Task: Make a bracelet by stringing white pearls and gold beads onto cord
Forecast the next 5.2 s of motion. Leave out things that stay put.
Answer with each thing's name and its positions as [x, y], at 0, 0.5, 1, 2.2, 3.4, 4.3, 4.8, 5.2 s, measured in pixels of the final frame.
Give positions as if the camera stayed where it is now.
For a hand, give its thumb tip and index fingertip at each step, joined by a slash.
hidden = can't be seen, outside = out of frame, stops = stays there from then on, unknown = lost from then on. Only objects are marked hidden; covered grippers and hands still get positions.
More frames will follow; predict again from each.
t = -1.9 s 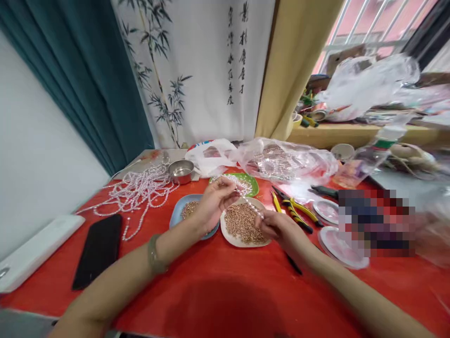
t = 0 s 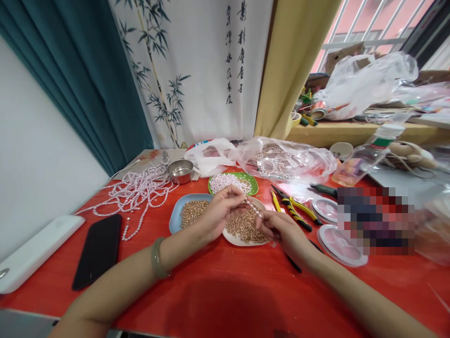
cord strung with white pearls and gold beads: [259, 213] [261, 218] [259, 213] [255, 214] [258, 287] [248, 280] stops
left hand: [248, 197]/[241, 198] [250, 199]/[243, 199] [253, 202]/[246, 202] [257, 206]/[255, 210] [280, 242]/[278, 244] [218, 188]/[222, 188] [220, 188]/[224, 188] [235, 189]/[237, 186]
right hand: [263, 224]/[259, 229] [263, 224]/[262, 233] [264, 224]/[261, 231] [260, 217]/[257, 230] [277, 215]/[267, 215] [265, 206]/[263, 209] [257, 210]/[256, 214] [257, 211]/[257, 215]

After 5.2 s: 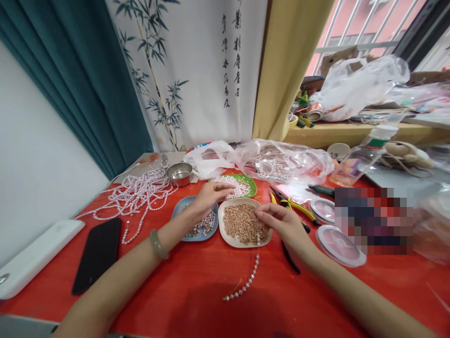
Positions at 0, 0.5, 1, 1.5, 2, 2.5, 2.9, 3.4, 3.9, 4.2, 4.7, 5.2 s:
left hand: [234, 191]/[236, 188] [254, 211]/[256, 207] [255, 213]/[259, 209] [257, 217]/[256, 210] [257, 216]/[256, 216] [242, 231]/[247, 233] [244, 229]/[244, 233] [250, 209]/[249, 212] stops
right hand: [256, 212]/[255, 217] [258, 220]/[260, 227] [259, 221]/[261, 227] [258, 220]/[259, 226] [254, 221]/[251, 218] [259, 220]/[257, 221] [259, 216]/[255, 213] [255, 217]/[257, 223] [252, 221]/[254, 227] stops

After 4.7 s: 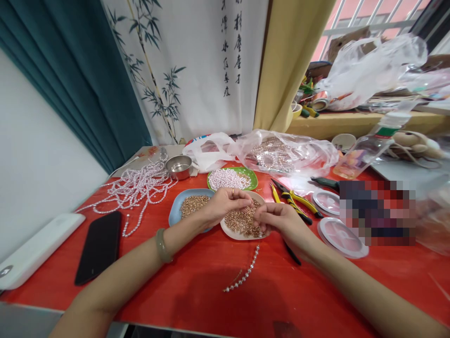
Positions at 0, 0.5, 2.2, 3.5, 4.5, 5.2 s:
cord strung with white pearls and gold beads: [247, 275] [247, 275] [248, 273] [253, 273] [258, 271] [262, 273]
left hand: [254, 204]/[252, 203] [253, 204]/[251, 203] [222, 191]/[224, 192] [253, 202]/[256, 200] [254, 205]/[256, 204] [257, 206]/[254, 205]
right hand: [253, 215]/[255, 221] [254, 215]/[257, 220] [260, 206]/[258, 205] [256, 212]/[256, 217] stops

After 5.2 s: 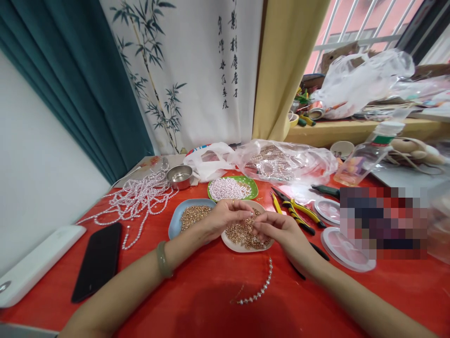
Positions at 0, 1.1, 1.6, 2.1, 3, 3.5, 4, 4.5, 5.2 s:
left hand: [256, 217]/[253, 216] [237, 228]/[240, 229] [232, 229]/[235, 234] [250, 216]/[252, 215] [254, 216]/[252, 214] [253, 215]/[251, 214] [253, 212]/[252, 215] stops
right hand: [253, 224]/[254, 230] [260, 221]/[260, 226] [262, 215]/[260, 219] [264, 211]/[263, 213] [254, 224]/[258, 232] stops

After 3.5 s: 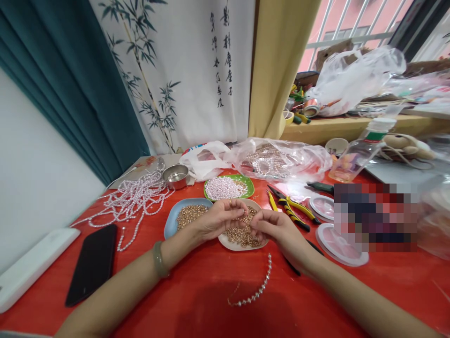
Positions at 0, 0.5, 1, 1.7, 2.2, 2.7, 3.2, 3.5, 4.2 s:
cord strung with white pearls and gold beads: [262, 289] [263, 287] [264, 287] [264, 287] [265, 287] [265, 287] [265, 286] [258, 289] [239, 230]
left hand: [248, 213]/[246, 211] [247, 210]/[247, 212] [249, 210]/[248, 215] [250, 211]/[248, 215] [250, 212]/[249, 215] [250, 212]/[249, 216] [250, 209]/[248, 212] [253, 206]/[257, 206] [243, 198]/[248, 203]
right hand: [249, 222]/[253, 228] [249, 223]/[253, 229] [249, 222]/[253, 228] [250, 223]/[253, 229] [250, 222]/[253, 228] [249, 221]/[253, 229] [249, 218]/[248, 218] [253, 215]/[253, 222] [246, 189]/[235, 206]

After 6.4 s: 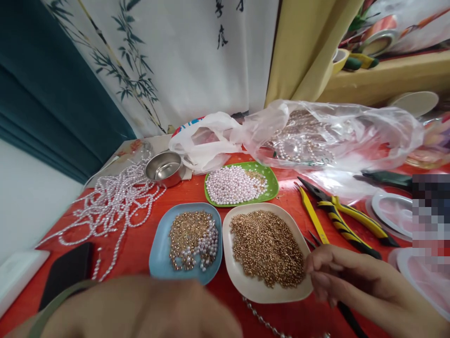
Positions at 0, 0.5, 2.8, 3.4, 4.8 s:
cord strung with white pearls and gold beads: [266, 323] [263, 318] [253, 307] [254, 307] outside
left hand: outside [218, 326]/[253, 318] [231, 224]/[235, 230] [237, 219]/[238, 225] [244, 220]/[250, 222]
right hand: [311, 275]/[309, 286] [306, 274]/[304, 282] [303, 266]/[301, 275] [306, 269]/[302, 277] [305, 275]/[306, 279]

